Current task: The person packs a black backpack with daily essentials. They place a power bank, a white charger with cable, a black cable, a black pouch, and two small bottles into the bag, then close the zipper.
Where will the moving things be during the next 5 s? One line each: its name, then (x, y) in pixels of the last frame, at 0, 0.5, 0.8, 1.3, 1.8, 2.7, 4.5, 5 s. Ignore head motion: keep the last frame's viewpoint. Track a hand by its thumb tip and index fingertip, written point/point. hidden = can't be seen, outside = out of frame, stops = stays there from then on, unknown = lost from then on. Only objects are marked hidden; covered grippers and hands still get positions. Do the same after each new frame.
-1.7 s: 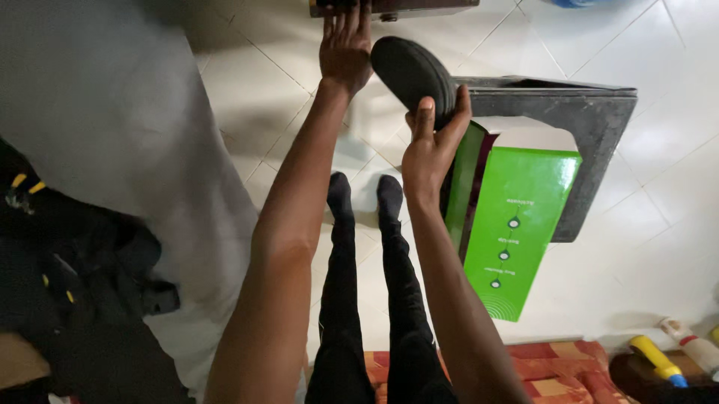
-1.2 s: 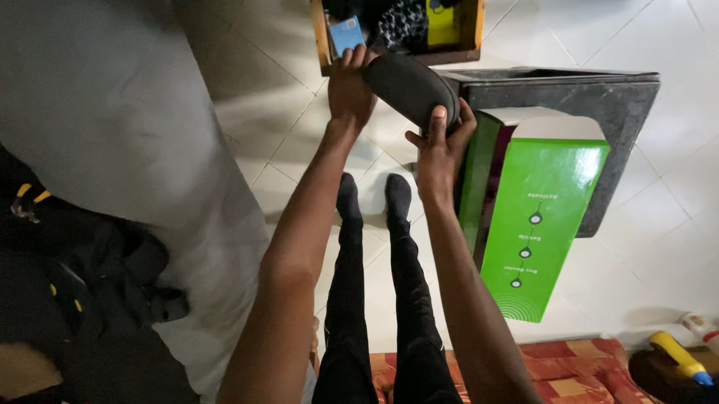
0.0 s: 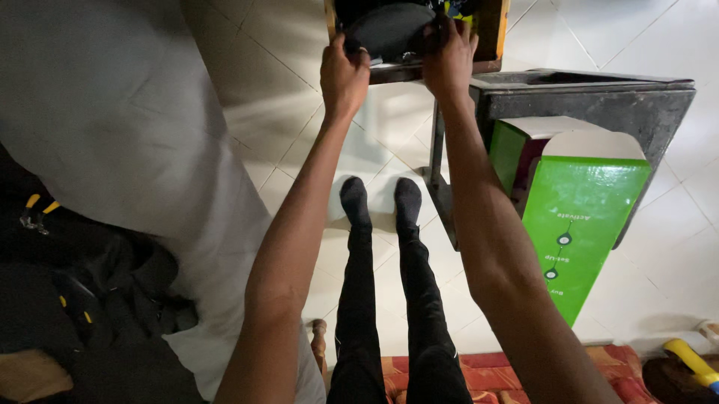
black oval case: (391, 31) (382, 58) stops
black backpack with yellow zipper pulls: (84, 283) (84, 283) (84, 283) (84, 283) (96, 273) (108, 281) (113, 284) (96, 301)
white earbuds case: hidden hidden hidden hidden hidden (32, 301) (64, 290) (30, 327)
small red tube: hidden hidden hidden hidden hidden (49, 311) hidden (51, 335)
left hand: (364, 51)/(341, 33) (382, 65)/(386, 51) (319, 158)/(316, 136) outside (81, 338)/(44, 339) outside outside outside
right hand: (431, 29)/(437, 16) (419, 62)/(416, 51) (330, 140)/(335, 128) (81, 389)/(69, 377) (93, 305)/(85, 289) (102, 317)/(101, 315) (54, 287)/(69, 276) (8, 324)/(16, 307)

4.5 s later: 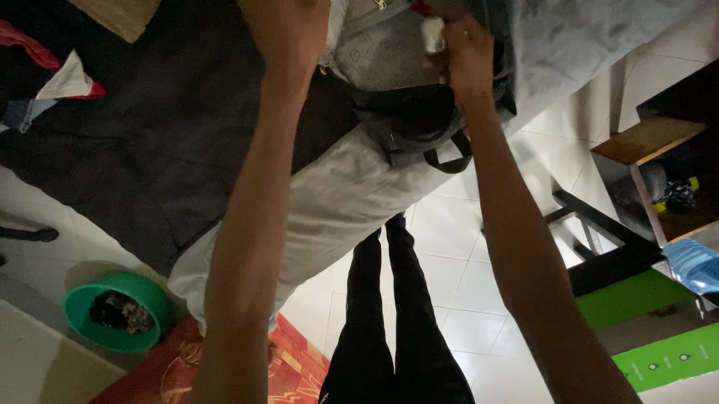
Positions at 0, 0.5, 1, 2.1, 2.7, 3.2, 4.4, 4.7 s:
black backpack with yellow zipper pulls: (410, 67) (409, 68) outside stops
white earbuds case: (434, 35) (450, 40) (519, 75) outside outside outside (679, 204) (679, 204)
small red tube: hidden (458, 71) (520, 143) (705, 322) outside (709, 277) (673, 217) (680, 213)
left hand: outside/(307, 1) outside (524, 102)/(545, 49) outside outside outside (668, 206)/(674, 203) (664, 208)/(669, 198)
right hand: (448, 28)/(440, 31) (483, 28)/(457, 11) (535, 82)/(528, 67) outside outside outside (691, 226)/(694, 228) (691, 230)/(716, 235)

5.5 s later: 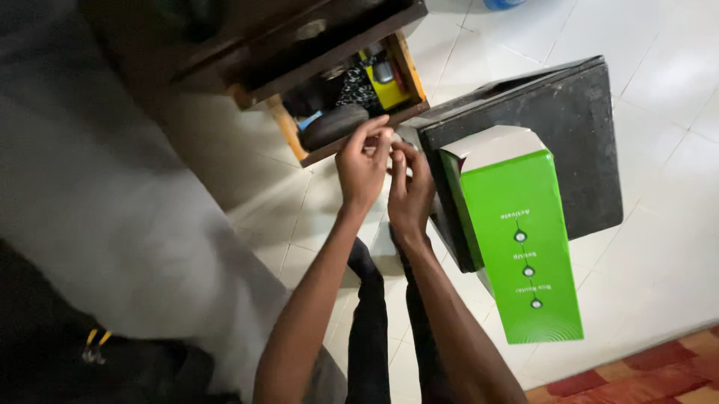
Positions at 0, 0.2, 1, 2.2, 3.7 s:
black backpack with yellow zipper pulls: (101, 370) (101, 370) (101, 370) (114, 393) (146, 369)
left hand: (387, 133)/(384, 120) (351, 182)/(350, 166) outside outside outside
right hand: (398, 153)/(394, 144) (361, 168)/(360, 156) outside outside outside

